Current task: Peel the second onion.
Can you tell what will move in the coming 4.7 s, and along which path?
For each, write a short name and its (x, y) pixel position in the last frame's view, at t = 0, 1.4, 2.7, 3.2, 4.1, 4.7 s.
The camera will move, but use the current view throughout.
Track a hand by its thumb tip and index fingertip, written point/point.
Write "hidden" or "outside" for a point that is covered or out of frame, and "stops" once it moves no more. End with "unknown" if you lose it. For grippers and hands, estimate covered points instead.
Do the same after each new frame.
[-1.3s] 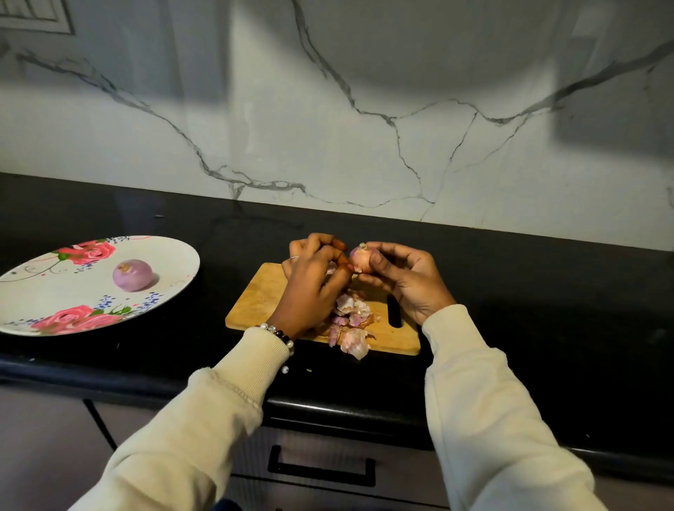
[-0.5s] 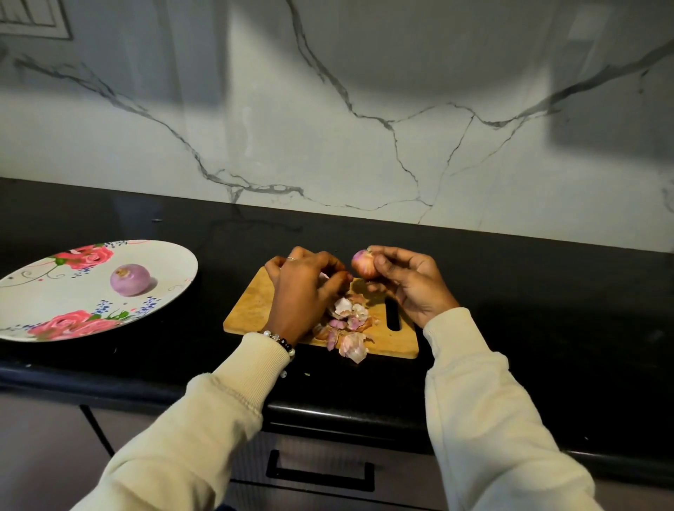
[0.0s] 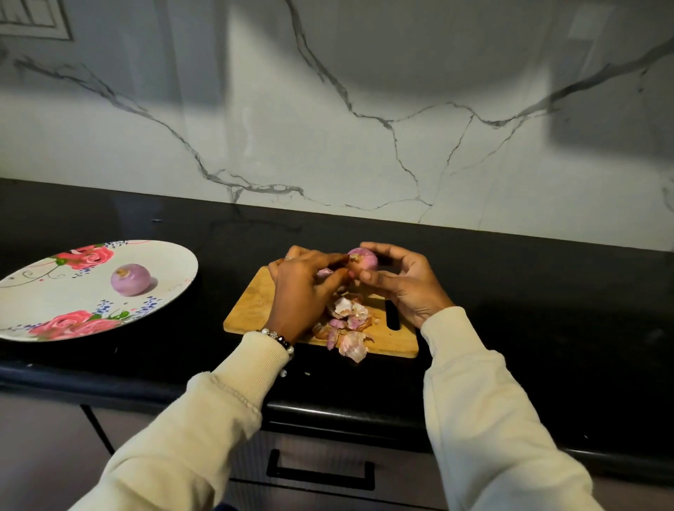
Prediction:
left hand: (350, 264)/(350, 251) (339, 263)/(342, 255) (350, 264)/(347, 253) (339, 267)/(343, 247) (340, 263)/(341, 250) (335, 262)/(335, 264)
right hand: (362, 275)/(360, 249) (353, 281)/(364, 252) (367, 262)/(353, 244) (357, 272)/(358, 247) (358, 276)/(368, 248) (350, 282)/(364, 252)

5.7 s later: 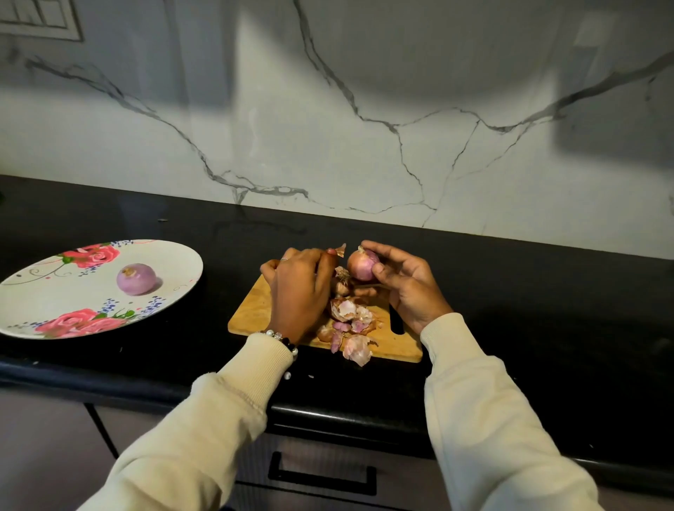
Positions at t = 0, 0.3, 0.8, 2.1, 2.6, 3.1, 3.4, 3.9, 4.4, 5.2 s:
left hand: (324, 250)/(332, 260) (327, 258)/(336, 259) (348, 265)/(351, 256) (342, 269)/(345, 262) (345, 267)/(347, 248) (353, 276)/(357, 267) (353, 272)/(355, 261) (351, 267)/(351, 264) (346, 264)/(348, 256) (347, 267)/(345, 267)
right hand: (370, 268)/(361, 247) (370, 270)/(361, 247) (368, 273)/(360, 248) (354, 287)/(356, 254) (370, 282)/(361, 243) (373, 284)/(358, 247) (369, 276)/(355, 253) (367, 275)/(354, 253) (369, 270)/(356, 253) (365, 276)/(352, 261)

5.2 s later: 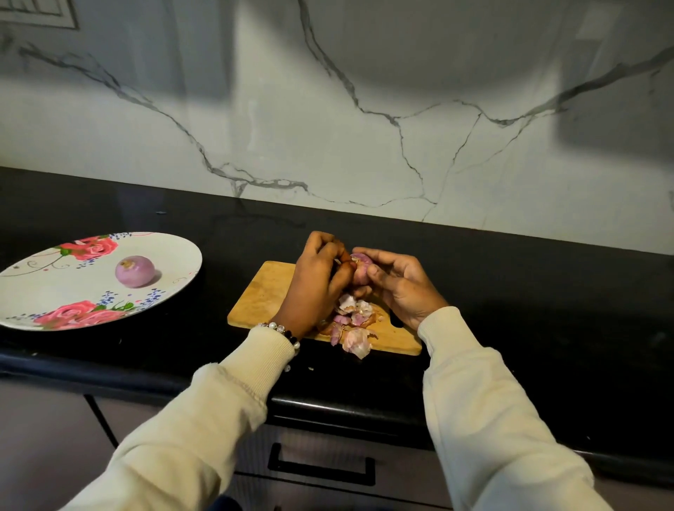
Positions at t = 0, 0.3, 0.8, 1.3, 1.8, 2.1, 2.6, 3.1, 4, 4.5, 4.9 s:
small red onion: (360, 268) (359, 267) (361, 265) (361, 265) (367, 257) (383, 251) (370, 259) (377, 252) (366, 260) (371, 255) (365, 262)
left hand: (347, 260)/(344, 260) (345, 258)/(341, 261) (341, 253)/(343, 250) (348, 267)/(348, 264) (348, 266)/(346, 265) (346, 265)/(344, 262) (349, 263)/(353, 248) (356, 272)/(353, 265) (348, 266)/(348, 260) (351, 259)/(349, 257) (344, 261)/(349, 258)
right hand: (365, 270)/(352, 254) (365, 268)/(352, 254) (370, 265)/(357, 254) (369, 266)/(356, 254) (379, 255)/(365, 245) (395, 248)/(381, 242) (380, 256)/(367, 244) (390, 245)/(372, 247) (375, 249)/(355, 260) (383, 245)/(363, 255) (374, 251)/(356, 261)

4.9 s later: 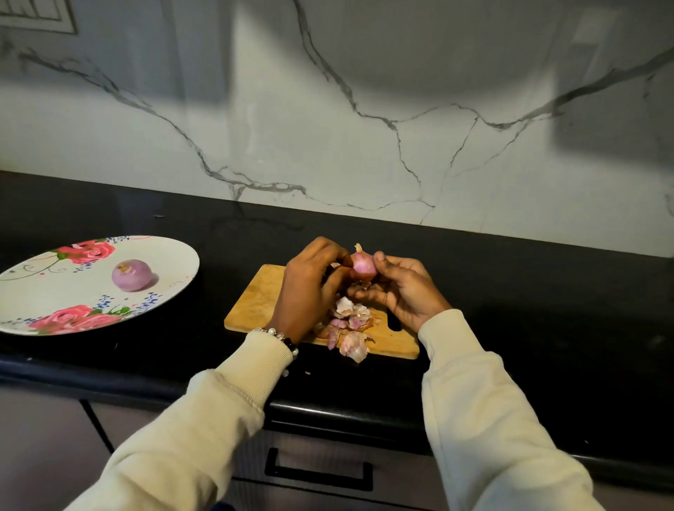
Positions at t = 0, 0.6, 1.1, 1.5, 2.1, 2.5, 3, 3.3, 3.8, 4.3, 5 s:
small red onion: (362, 266) (381, 252) (363, 262) (361, 262) (360, 261) (362, 258) (361, 258) (362, 257) (359, 260) (360, 258) (370, 256)
left hand: (341, 265)/(346, 261) (344, 276)/(346, 264) (349, 265)/(349, 258) (350, 267)/(347, 263) (350, 257)/(346, 257) (350, 258)/(351, 256) (346, 258)/(350, 259) (350, 254)/(354, 258) (348, 262)/(352, 268) (341, 257)/(340, 259) (333, 258)/(348, 257)
right hand: (372, 254)/(353, 264) (396, 242)/(377, 253) (371, 250)/(358, 260) (372, 248)/(356, 263) (368, 259)/(361, 248) (366, 268)/(366, 243) (366, 268)/(364, 241) (367, 268)/(366, 240) (363, 272)/(363, 242) (365, 271)/(362, 235) (377, 257)/(367, 243)

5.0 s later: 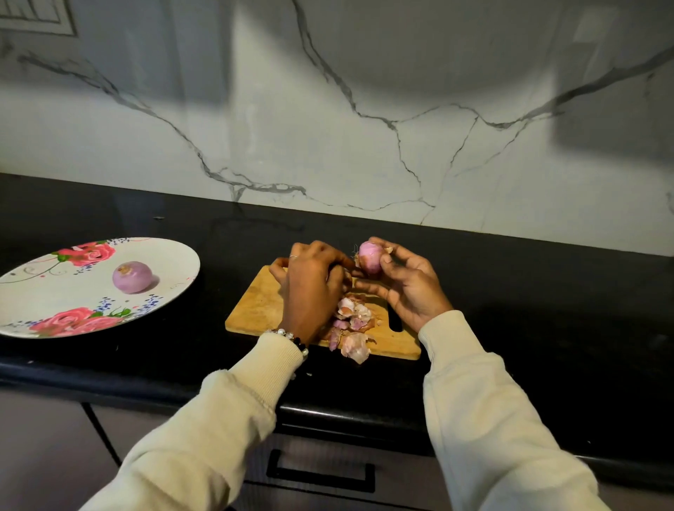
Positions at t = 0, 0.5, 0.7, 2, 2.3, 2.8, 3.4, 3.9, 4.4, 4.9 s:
left hand: (334, 259)/(349, 258) (354, 262)/(354, 257) (352, 263)/(356, 260) (339, 255)/(342, 259) (336, 257)/(346, 256) (357, 257)/(355, 251) (350, 259)/(354, 260) (340, 255)/(342, 257) (344, 256)/(342, 254) (355, 263)/(355, 259)
right hand: (378, 258)/(368, 243) (368, 264)/(366, 245) (364, 268)/(364, 245) (375, 258)/(372, 241) (385, 248)/(372, 241) (374, 257)/(365, 244) (368, 262)/(360, 243) (370, 260)/(358, 243) (381, 253)/(368, 241) (378, 255)/(359, 248)

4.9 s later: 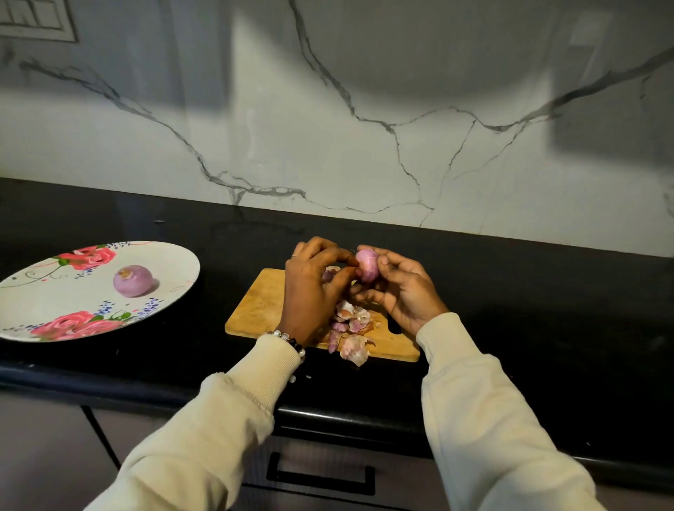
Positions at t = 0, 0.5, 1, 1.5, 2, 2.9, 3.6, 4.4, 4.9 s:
left hand: (354, 266)/(353, 261) (357, 262)/(355, 263) (348, 268)/(351, 266) (336, 263)/(339, 264) (329, 259)/(342, 242) (349, 271)/(352, 257) (338, 267)/(343, 259) (327, 257)/(336, 243) (313, 253)/(325, 247)
right hand: (377, 258)/(357, 251) (374, 258)/(362, 249) (363, 265)/(362, 248) (368, 262)/(360, 247) (360, 278)/(362, 245) (361, 293)/(363, 249) (356, 296)/(355, 259) (361, 289)/(357, 252) (371, 280)/(373, 242)

